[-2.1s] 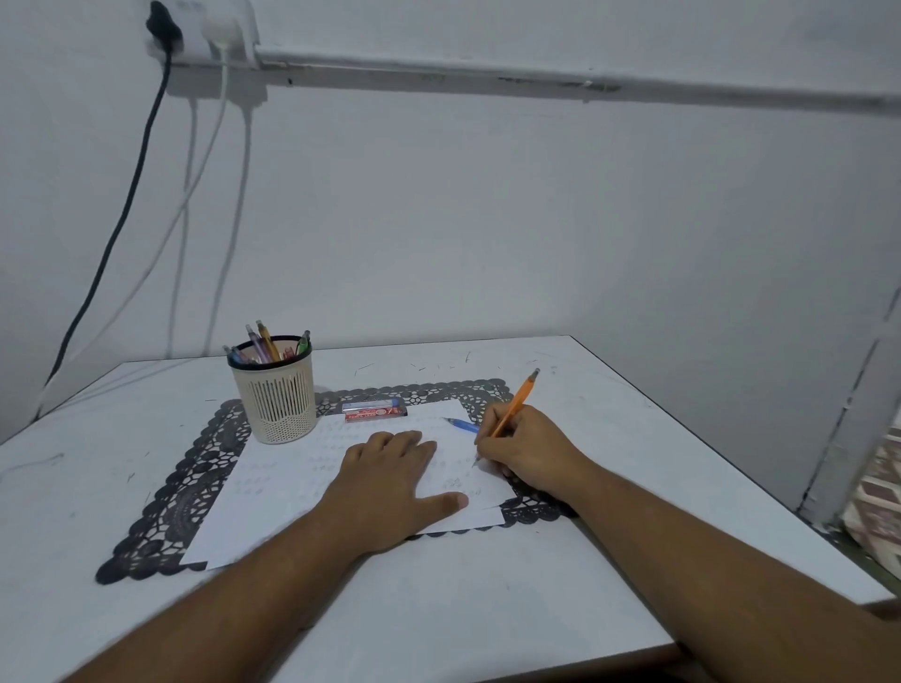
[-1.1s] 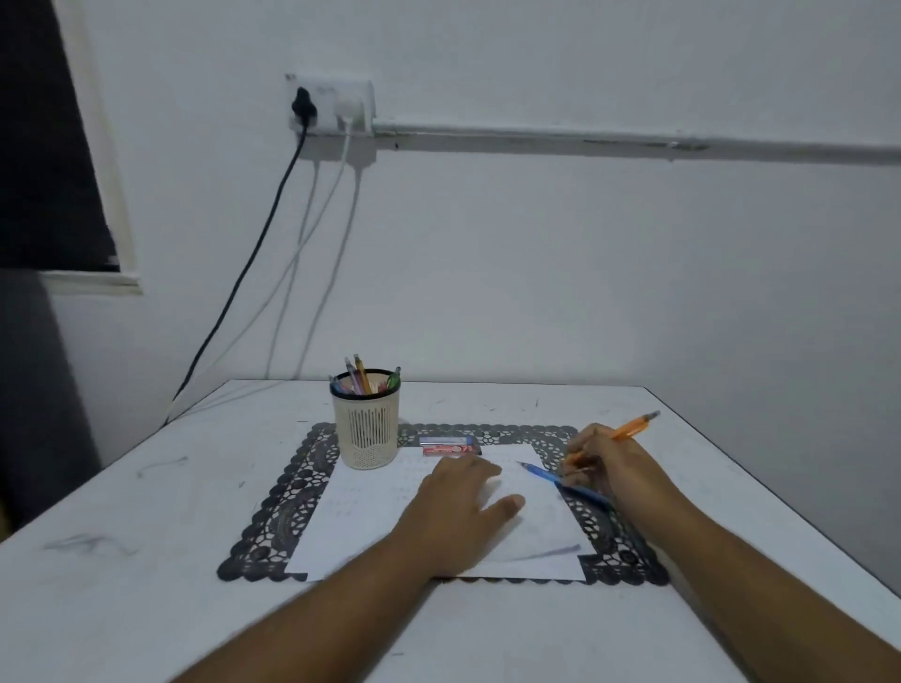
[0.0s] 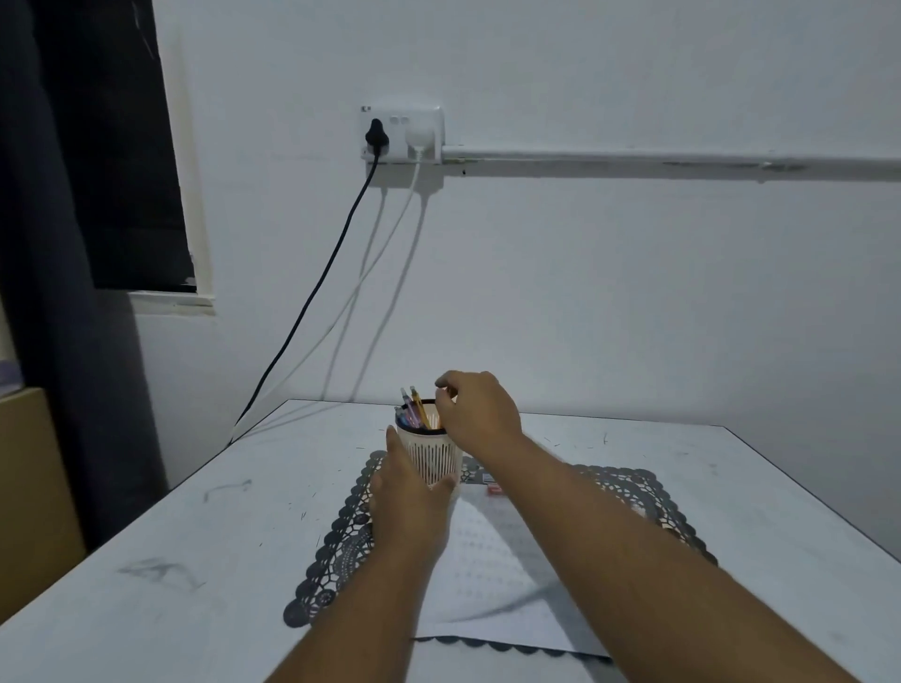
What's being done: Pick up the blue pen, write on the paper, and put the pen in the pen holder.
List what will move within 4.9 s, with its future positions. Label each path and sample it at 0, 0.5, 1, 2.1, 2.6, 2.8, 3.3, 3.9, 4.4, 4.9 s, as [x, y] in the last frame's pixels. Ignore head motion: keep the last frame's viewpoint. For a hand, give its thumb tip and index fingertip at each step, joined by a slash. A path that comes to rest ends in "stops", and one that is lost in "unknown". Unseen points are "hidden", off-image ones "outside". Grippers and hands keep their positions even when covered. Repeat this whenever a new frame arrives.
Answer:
orange pen: [455, 386] [450, 410] stops
blue pen: [689, 557] [689, 557] [689, 557] [550, 535] [545, 552] [540, 552] [536, 551] [532, 541] [525, 542] [531, 548]
left hand: [450, 478]/[396, 429] [504, 478]/[501, 472] [538, 549]/[534, 535] [527, 526]/[535, 503] [498, 533]/[505, 538] [516, 540]/[526, 524] [507, 533]/[510, 535] [501, 526]/[508, 534] [504, 524]/[510, 532] [520, 534]/[521, 528]
right hand: [445, 385]/[435, 381] [545, 513]/[550, 522] [551, 534]/[555, 541] [542, 523]/[541, 529] [574, 540]/[567, 541] [568, 539]/[562, 544] [560, 538]/[565, 549] [562, 532]/[563, 546] [591, 523]/[568, 526] [557, 486]/[540, 492]

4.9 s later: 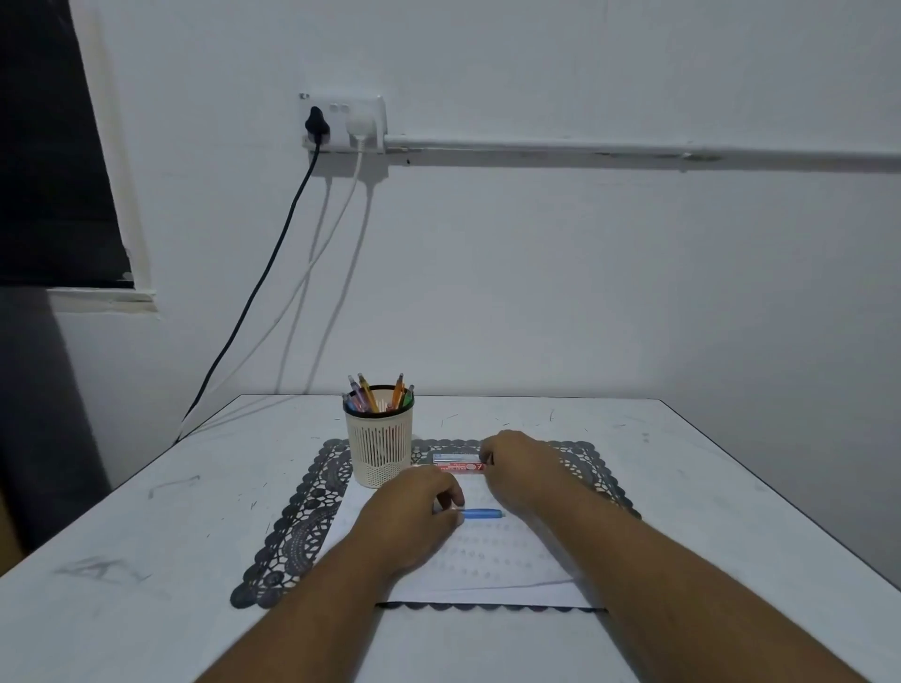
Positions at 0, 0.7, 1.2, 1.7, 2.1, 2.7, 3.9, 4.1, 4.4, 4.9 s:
left hand: [463, 505]/[465, 500] [464, 493]/[465, 498] [460, 484]/[459, 475] [456, 479]/[459, 474] [454, 473]/[459, 459] [458, 462]/[466, 448] [456, 480]/[455, 457] [456, 478]/[454, 454] [456, 479]/[456, 456] [459, 482]/[459, 460]
right hand: [500, 460]/[485, 467] [482, 449]/[479, 445] [468, 469]/[469, 466] [482, 459]/[478, 463] [482, 463]/[481, 469] [478, 475]/[470, 473] [491, 448]/[491, 454] [490, 444]/[490, 453] [490, 452]/[489, 450] [494, 453]/[494, 455]

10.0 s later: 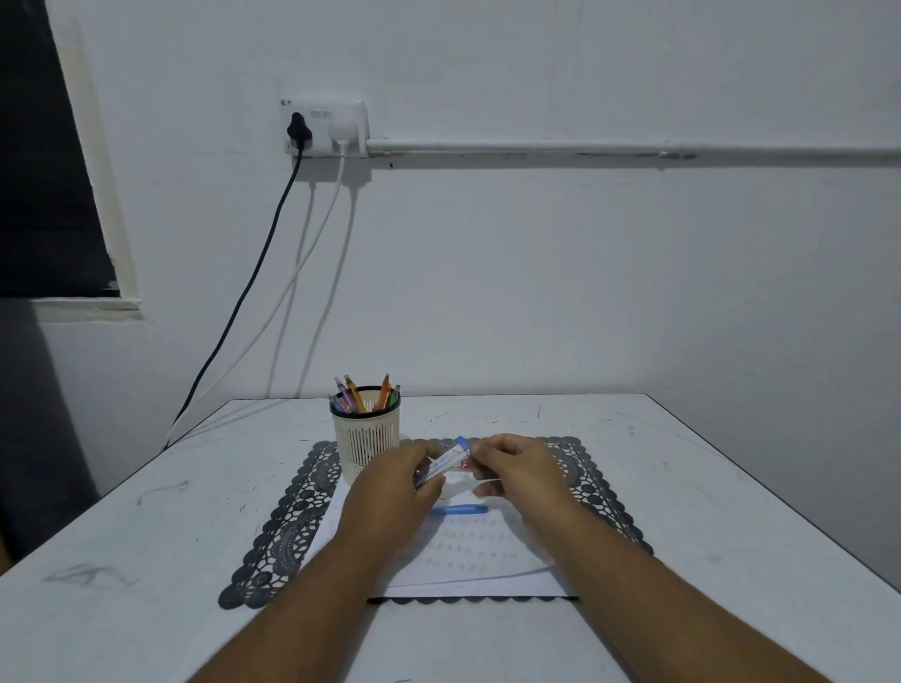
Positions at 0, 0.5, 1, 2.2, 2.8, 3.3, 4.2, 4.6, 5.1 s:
left hand: [441, 471]/[448, 449] [450, 465]/[458, 445] [440, 460]/[442, 447] [443, 482]/[439, 458] [446, 483]/[441, 463] [449, 482]/[443, 463] [456, 474]/[449, 460] [452, 474]/[447, 457] [450, 458]/[434, 425]
right hand: [475, 452]/[469, 454] [474, 465]/[464, 464] [468, 466]/[460, 466] [470, 450]/[466, 449] [473, 443]/[475, 444] [471, 446]/[469, 438] [467, 445]/[465, 434] [483, 437]/[479, 425] [487, 440]/[481, 432]

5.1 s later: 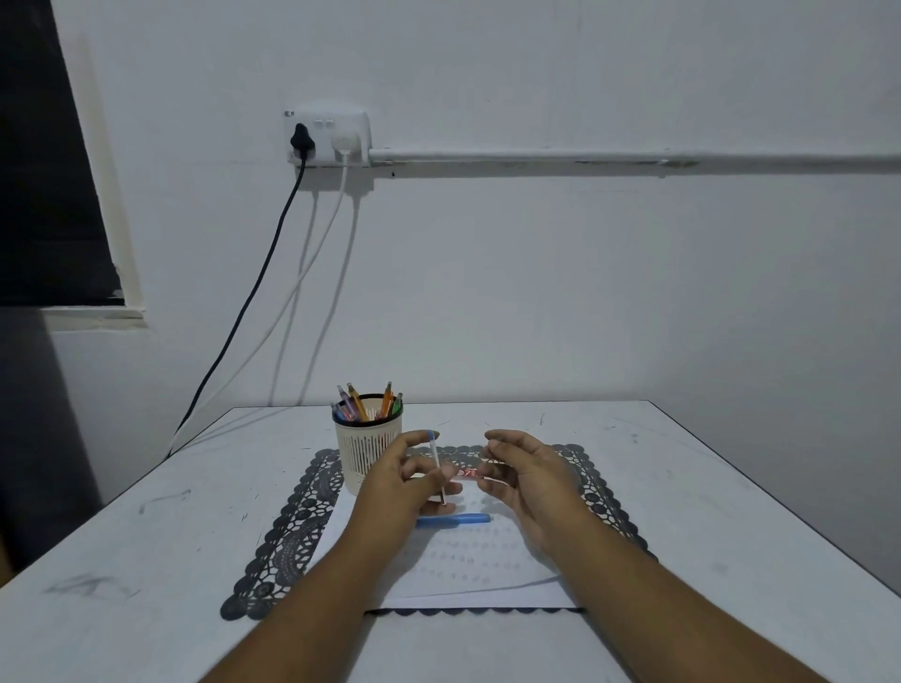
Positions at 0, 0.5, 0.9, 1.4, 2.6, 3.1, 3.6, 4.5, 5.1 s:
blue pen: [450, 520] [450, 520] [450, 520] [450, 520] [451, 473] [454, 476] [455, 474] [454, 468] [483, 461]
clear lead case with blue cap: [436, 465] [439, 464] [469, 458] [480, 463] [457, 465] stops
left hand: [453, 466]/[437, 434] [447, 469]/[442, 440] [457, 457]/[461, 450] [462, 450]/[472, 447] [447, 475]/[450, 477] [451, 477]/[455, 478] [450, 477]/[455, 478] [447, 471]/[456, 468] [468, 508]/[474, 505]
right hand: [490, 448]/[484, 440] [489, 453]/[485, 442] [511, 452]/[507, 441] [515, 452]/[509, 449] [492, 447]/[489, 444] [484, 448]/[483, 445] [484, 447]/[483, 443] [478, 443]/[467, 434] [497, 422]/[485, 424]

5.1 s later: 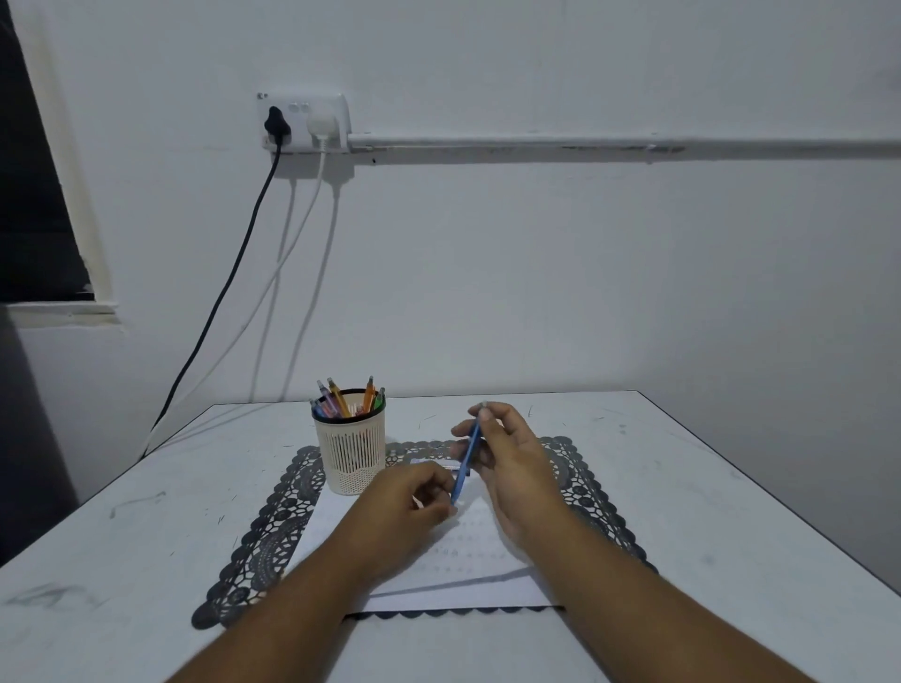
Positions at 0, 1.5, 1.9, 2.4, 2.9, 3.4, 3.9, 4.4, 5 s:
blue pen: [467, 456] [485, 461] [486, 460] [486, 461] [487, 461] [486, 463] [486, 464] [485, 463] [501, 450]
left hand: [452, 505]/[458, 502] [451, 504]/[454, 514] [450, 508]/[455, 514] [449, 506]/[454, 511] [450, 506]/[455, 512] [449, 512]/[454, 516] [452, 515]/[456, 517] [455, 513]/[459, 515] [444, 484]/[456, 476]
right hand: [482, 416]/[469, 419] [510, 421]/[512, 443] [510, 420]/[512, 442] [512, 418]/[515, 443] [510, 418]/[515, 444] [510, 420]/[514, 444] [510, 421]/[516, 444] [511, 422]/[516, 444] [542, 415]/[533, 430]

